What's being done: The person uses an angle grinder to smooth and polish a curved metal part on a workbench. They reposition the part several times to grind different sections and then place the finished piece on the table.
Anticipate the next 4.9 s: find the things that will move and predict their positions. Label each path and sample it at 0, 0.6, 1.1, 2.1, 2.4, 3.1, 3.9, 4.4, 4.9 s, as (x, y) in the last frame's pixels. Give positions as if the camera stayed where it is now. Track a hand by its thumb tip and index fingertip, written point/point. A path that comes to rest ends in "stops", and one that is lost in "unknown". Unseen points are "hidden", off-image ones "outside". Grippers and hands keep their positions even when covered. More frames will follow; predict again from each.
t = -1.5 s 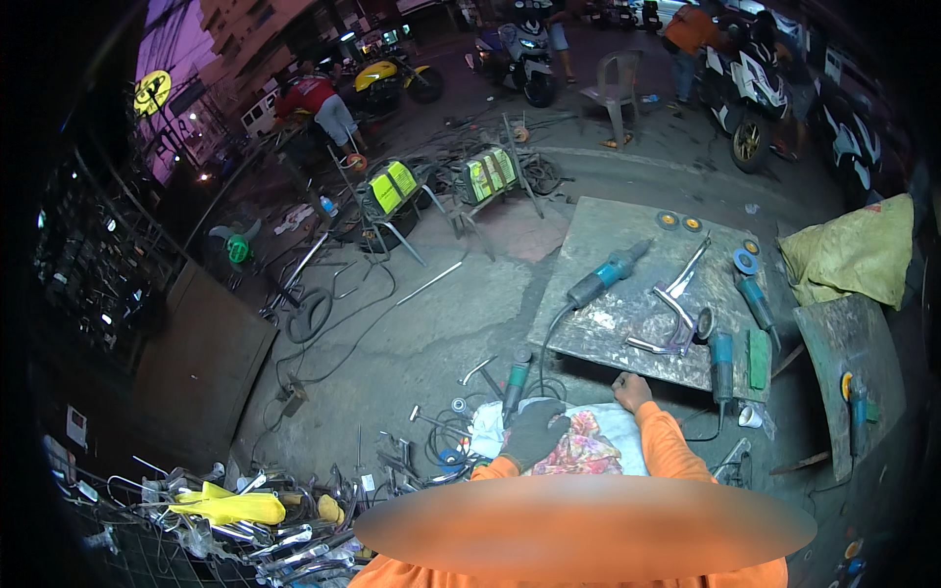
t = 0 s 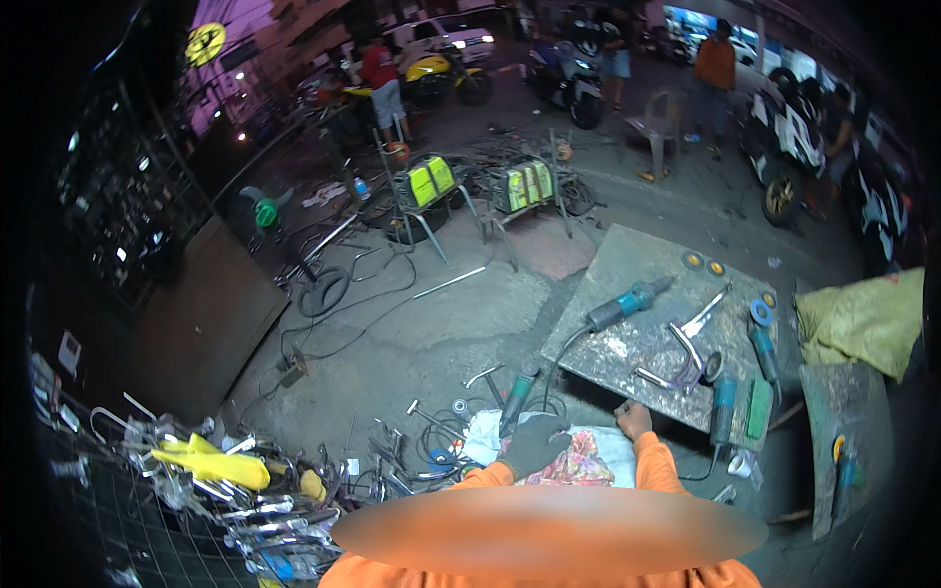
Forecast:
left hand: (567, 439)/(564, 425) (568, 438)/(566, 424) (568, 437)/(565, 422) (565, 438)/(560, 421) (564, 436)/(559, 422) (568, 441)/(558, 418) (560, 431)/(555, 418) (565, 437)/(556, 415) (552, 425)/(551, 416)

